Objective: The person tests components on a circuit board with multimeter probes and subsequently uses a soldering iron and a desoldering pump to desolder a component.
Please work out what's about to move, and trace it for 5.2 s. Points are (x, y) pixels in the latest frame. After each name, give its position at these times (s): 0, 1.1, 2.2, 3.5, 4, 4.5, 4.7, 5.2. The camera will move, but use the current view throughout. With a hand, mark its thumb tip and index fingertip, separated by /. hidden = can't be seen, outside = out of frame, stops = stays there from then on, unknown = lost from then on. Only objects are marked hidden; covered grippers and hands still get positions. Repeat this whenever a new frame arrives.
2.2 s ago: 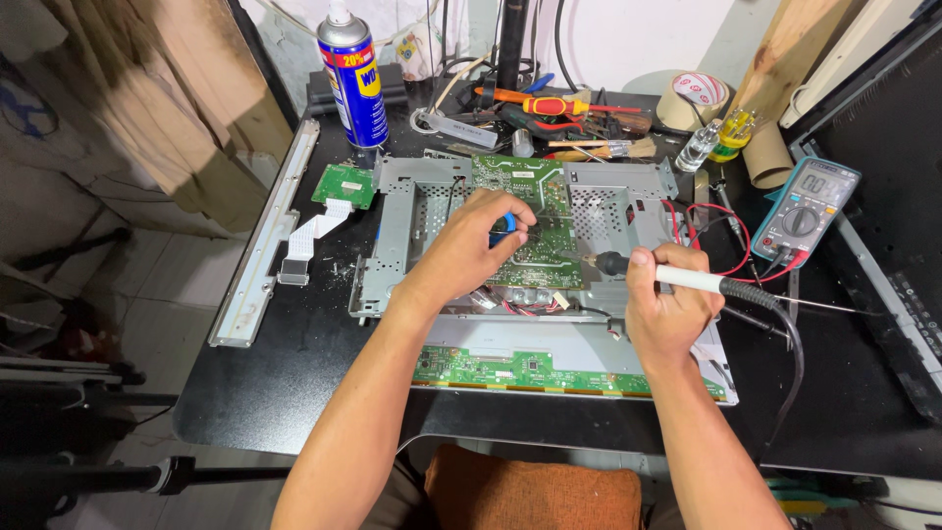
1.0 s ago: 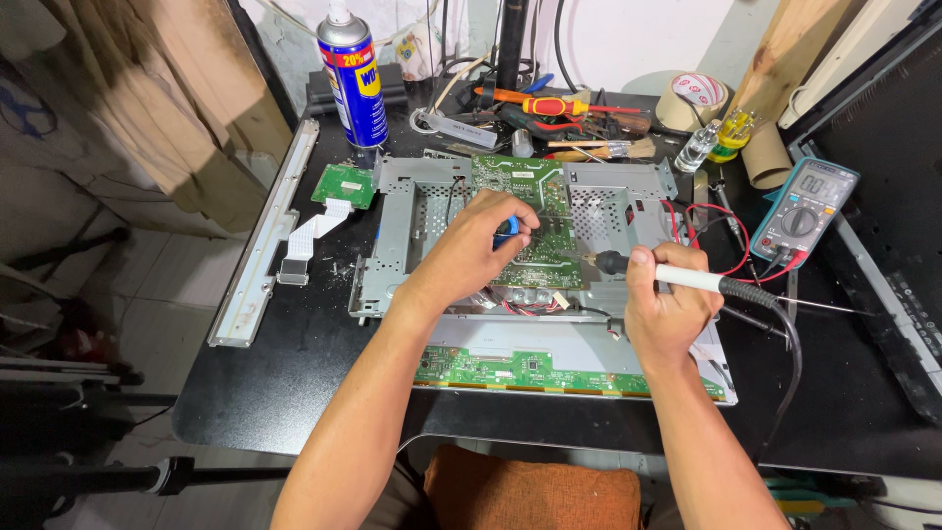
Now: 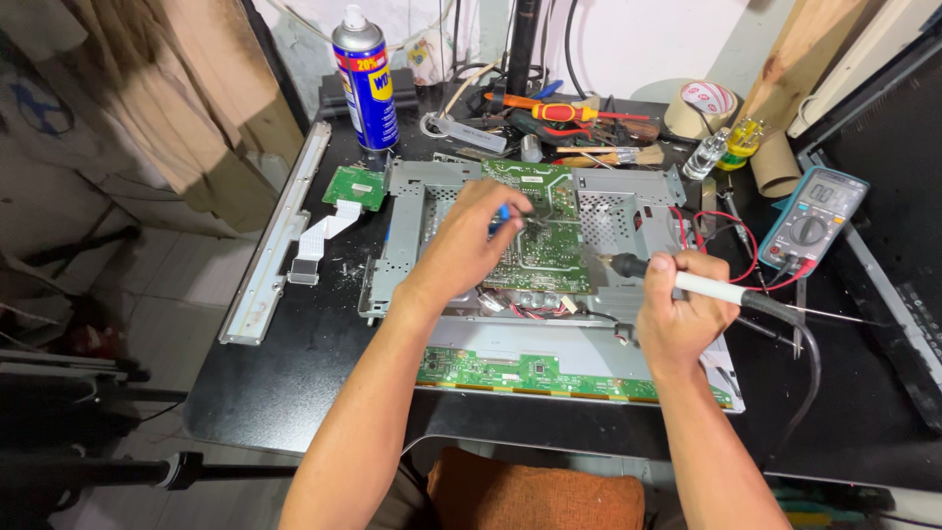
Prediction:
white-handled soldering iron: (676, 278) (688, 256) (655, 225) (725, 249) (712, 248) (701, 248) stops
blue solder wire spool: (502, 215) (409, 215) stops
blue and silver desoldering pump: hidden hidden hidden (503, 167) (520, 174) (502, 184) (511, 187) (516, 192)
left hand: (517, 225)/(521, 210) (327, 212)/(336, 183) (381, 242)/(381, 233) (487, 135)/(504, 116) (516, 157)/(511, 138) (499, 170)/(491, 165) (506, 172)/(496, 166) (518, 184)/(506, 171)
right hand: (658, 254)/(673, 266) (674, 247)/(674, 258) (641, 214)/(657, 206) (726, 224)/(714, 235) (706, 230)/(696, 236) (698, 227)/(689, 236) stops

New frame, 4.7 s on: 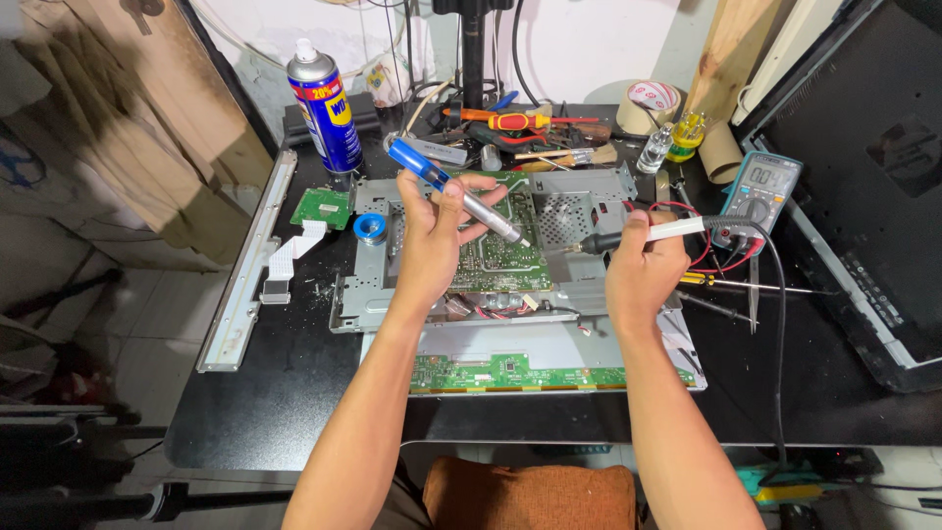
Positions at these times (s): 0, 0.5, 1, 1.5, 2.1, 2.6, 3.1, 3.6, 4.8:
white-handled soldering iron: (646, 234) (647, 237) (645, 239) (647, 238) (654, 238) (654, 232) (620, 217) (628, 206) (624, 206)
blue and silver desoldering pump: (459, 193) (464, 197) (462, 198) (474, 200) (482, 203) (370, 185) (290, 213) (273, 212) (277, 202)
left hand: (451, 180)/(444, 175) (463, 189)/(454, 179) (463, 191)/(451, 178) (483, 198)/(467, 181) (492, 200)/(475, 186) (323, 157)/(366, 144) (227, 162)/(297, 206) (261, 189)/(284, 198) (250, 171)/(278, 184)
right hand: (639, 215)/(633, 225) (639, 217)/(631, 229) (639, 219)/(632, 233) (640, 218)/(633, 233) (648, 216)/(639, 228) (649, 212)/(650, 218) (609, 204)/(617, 206) (617, 195)/(622, 199) (613, 198)/(623, 192)

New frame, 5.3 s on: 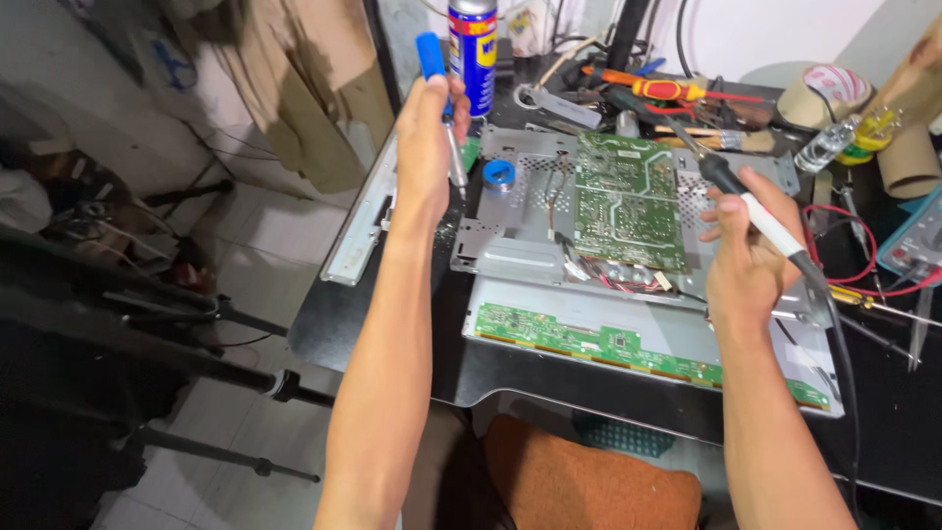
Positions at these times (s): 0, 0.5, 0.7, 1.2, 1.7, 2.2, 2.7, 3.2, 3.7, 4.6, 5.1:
white-handled soldering iron: (748, 205) (756, 196) (769, 203) (775, 188) (760, 193) (765, 206) (798, 255) (788, 263) stops
blue and silver desoldering pump: (445, 113) (494, 96) (560, 101) (600, 123) (588, 138) (588, 136) (603, 141) stops
left hand: (436, 81)/(460, 96) (477, 37)/(509, 60) (558, 71)/(568, 46) (604, 89)/(618, 72) (581, 110)/(599, 106) (585, 119)/(601, 109) (602, 133)/(610, 113) (602, 126)/(602, 99) stops
right hand: (731, 196)/(752, 173) (735, 196)/(754, 171) (753, 196)/(767, 171) (758, 183)/(770, 161) (743, 186)/(754, 162) (746, 202)/(765, 187) (793, 232)/(790, 232) (783, 243)/(767, 252) stops

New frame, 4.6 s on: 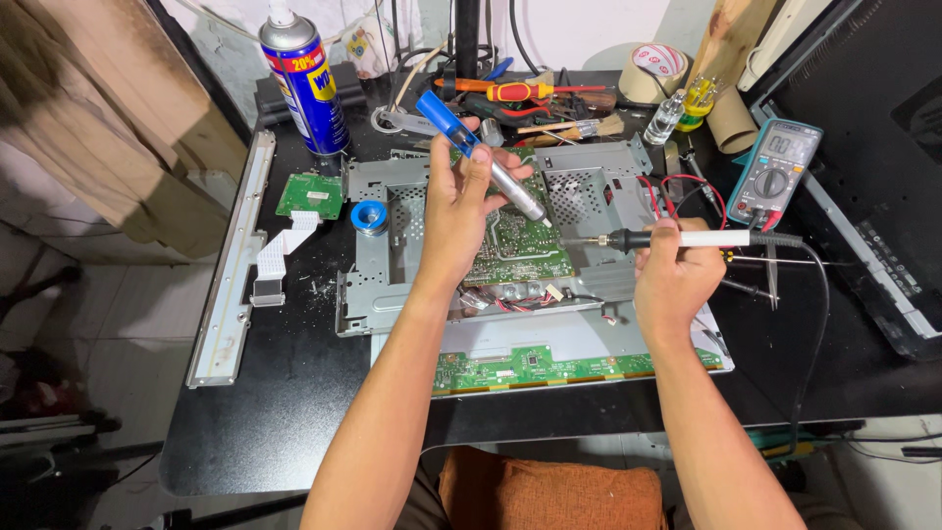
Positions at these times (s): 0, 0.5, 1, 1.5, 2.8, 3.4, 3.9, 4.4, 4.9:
white-handled soldering iron: (674, 238) (676, 237) (668, 251) (655, 265) (681, 252) (680, 239) stops
blue and silver desoldering pump: (483, 159) (481, 159) (478, 155) (446, 151) (441, 147) (456, 149) stops
left hand: (478, 149)/(474, 125) (479, 148)/(475, 124) (475, 145)/(470, 121) (435, 140)/(424, 118) (424, 136)/(420, 111) (444, 139)/(441, 117) (446, 141)/(446, 120) stops
right hand: (664, 221)/(654, 235) (667, 220)/(657, 234) (660, 233)/(652, 238) (641, 247)/(643, 243) (670, 230)/(666, 239) (673, 222)/(663, 228) stops

